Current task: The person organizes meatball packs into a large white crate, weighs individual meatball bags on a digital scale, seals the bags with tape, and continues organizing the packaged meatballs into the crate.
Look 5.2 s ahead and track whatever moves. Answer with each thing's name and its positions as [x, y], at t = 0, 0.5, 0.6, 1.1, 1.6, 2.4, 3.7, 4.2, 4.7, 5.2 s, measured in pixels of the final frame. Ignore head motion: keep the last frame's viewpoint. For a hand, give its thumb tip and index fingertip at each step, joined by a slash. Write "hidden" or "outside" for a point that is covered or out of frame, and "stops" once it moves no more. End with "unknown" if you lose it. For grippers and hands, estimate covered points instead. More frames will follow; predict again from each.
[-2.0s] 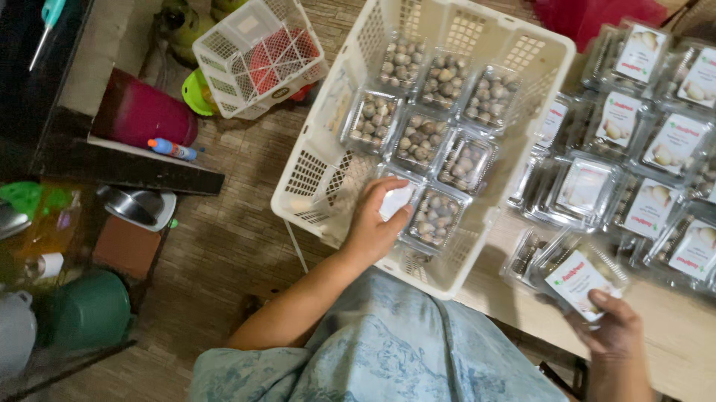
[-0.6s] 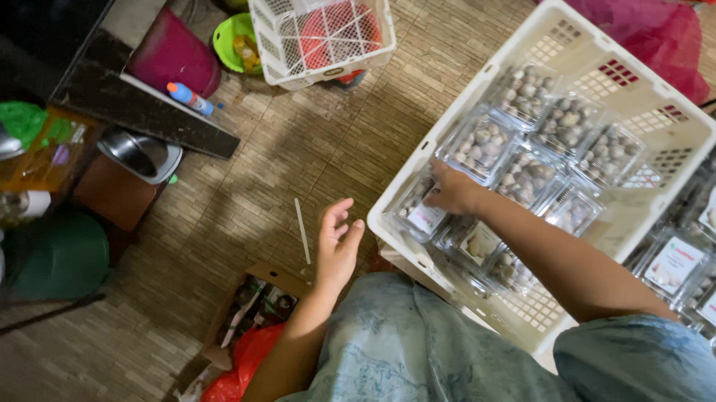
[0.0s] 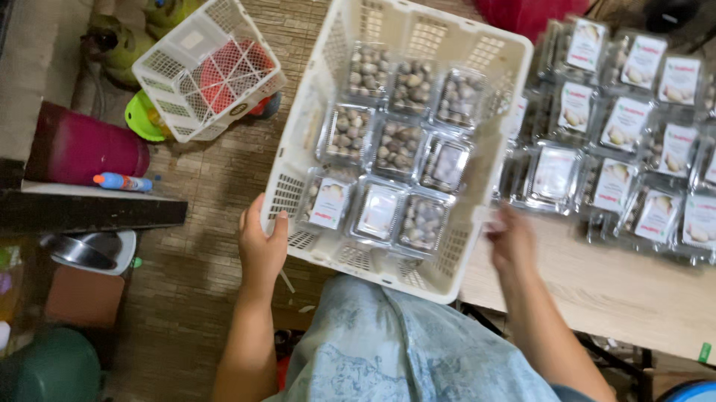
clear labeled meatball pack: hidden hidden [483, 221] [502, 263] [466, 209] [319, 205] [325, 200] stops
left hand: [284, 216]/[265, 196] [295, 218]/[267, 194] [295, 217]/[267, 193] [284, 192]/[277, 177] [276, 212]/[257, 190] [230, 226]/[210, 209] [394, 234]/[376, 197] [487, 193]/[462, 191] [470, 108]/[438, 80] [427, 205]/[414, 212]
right hand: [503, 203]/[505, 208] [474, 213]/[466, 219] [478, 242]/[466, 236] [507, 260]/[508, 253] [482, 209]/[482, 179] [319, 220]/[316, 208] [499, 270]/[505, 245] [558, 307]/[558, 278] [567, 302]/[562, 278] [562, 290]/[566, 268]

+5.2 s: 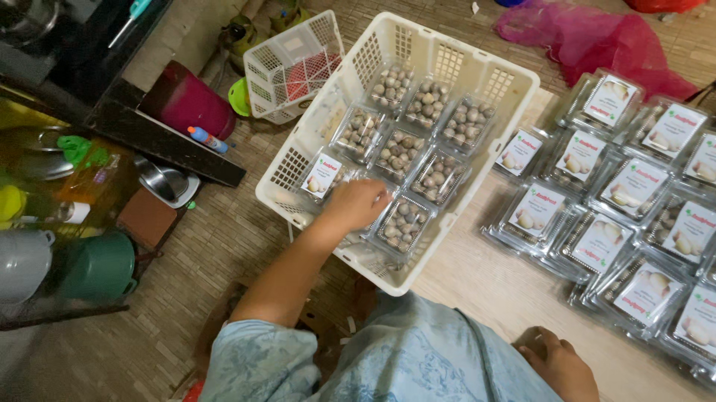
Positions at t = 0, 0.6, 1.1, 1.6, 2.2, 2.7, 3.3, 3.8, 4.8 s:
stack of clear labeled meatball packs: [534, 212] [534, 212] [534, 212] [535, 219] [504, 274] [511, 109] [482, 81] [485, 86] [480, 87]
left hand: [390, 196]/[380, 201] [383, 135]/[372, 115] [549, 204]/[544, 159] [571, 224]/[512, 202] [539, 282]/[480, 260] [525, 119]/[474, 97] [500, 85]/[463, 85] [490, 93]/[470, 75] [474, 192]/[476, 156]
right hand: [523, 348]/[540, 331] [523, 350]/[539, 334] [509, 313]/[517, 300] [542, 236]/[516, 248] [513, 283]/[512, 280] [502, 117]/[510, 125] [479, 105]/[509, 116] [488, 112]/[502, 114] [548, 256]/[535, 267]

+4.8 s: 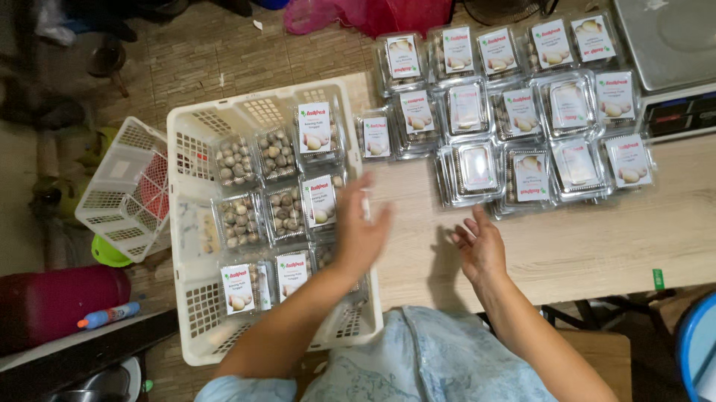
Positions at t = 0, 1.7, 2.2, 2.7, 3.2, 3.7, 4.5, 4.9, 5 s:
clear labeled meatball pack: [473, 171] hidden [423, 191] [394, 226] [337, 184] stops
clear labeled meatball pack: hidden hidden hidden [440, 236] [453, 228] [378, 240] [350, 257] [343, 256] [343, 256]
clear labeled meatball pack: hidden hidden hidden [463, 173] [463, 173] [463, 173] [465, 193] [459, 230] [460, 226]
right hand: [475, 204]/[472, 215] [443, 223]/[451, 184] [444, 233]/[442, 190] [441, 236]/[442, 213] [452, 225]/[450, 208] [386, 246]/[385, 214] [468, 213]/[464, 218] [473, 241]/[484, 239] [468, 234]/[477, 231]

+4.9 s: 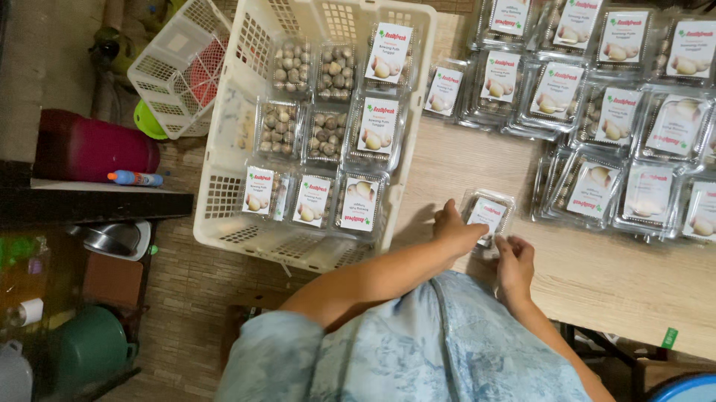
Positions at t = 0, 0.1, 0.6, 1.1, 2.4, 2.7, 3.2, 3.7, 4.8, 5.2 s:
clear labeled meatball pack: [486, 218] [488, 215] [410, 197] [353, 202] [354, 211] stops
small clear labeled meatball pack: [444, 90] [444, 90] [444, 90] [443, 96] [461, 226] [461, 226] [461, 226] [461, 226] [465, 234] [460, 233]
clear labeled meatball pack: [587, 188] [587, 188] [587, 188] [587, 188] [602, 204] [584, 210] [522, 216] [308, 62] [330, 57] [330, 57]
clear labeled meatball pack: hidden hidden hidden hidden hidden hidden [566, 199] [566, 199] [563, 201] [534, 223]
left hand: [487, 227]/[450, 202] [491, 222]/[451, 203] [400, 207]/[381, 186] [340, 207]/[329, 192] [612, 206]/[563, 187] [586, 221]/[542, 203] [531, 220]/[497, 187] [315, 55]/[282, 51] [489, 245]/[439, 220] [462, 232]/[440, 224]
right hand: [495, 234]/[507, 236] [493, 226]/[502, 226] [451, 223]/[452, 203] [444, 118]/[436, 125] [598, 217]/[586, 229] [582, 223]/[582, 236] [528, 250]/[558, 235] [465, 241]/[467, 222] [570, 214]/[562, 224] [541, 242]/[544, 246]

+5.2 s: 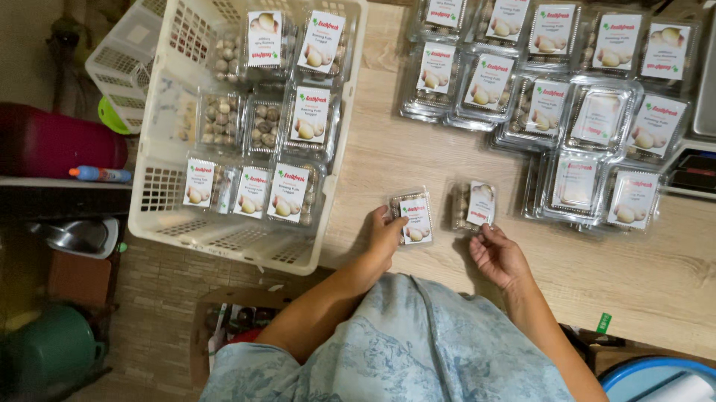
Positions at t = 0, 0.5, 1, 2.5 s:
small clear labeled meatball pack: [413, 218] [407, 218] [390, 220] hidden
clear labeled meatball pack: [474, 204] [411, 218] [381, 218] [245, 103]
left hand: [410, 215]/[391, 208] [424, 217]/[398, 212] [380, 230]/[357, 186] [362, 135]/[343, 89]
right hand: [484, 223]/[487, 228] [423, 231]/[447, 217] [411, 233]/[420, 215] [582, 205]/[559, 220]

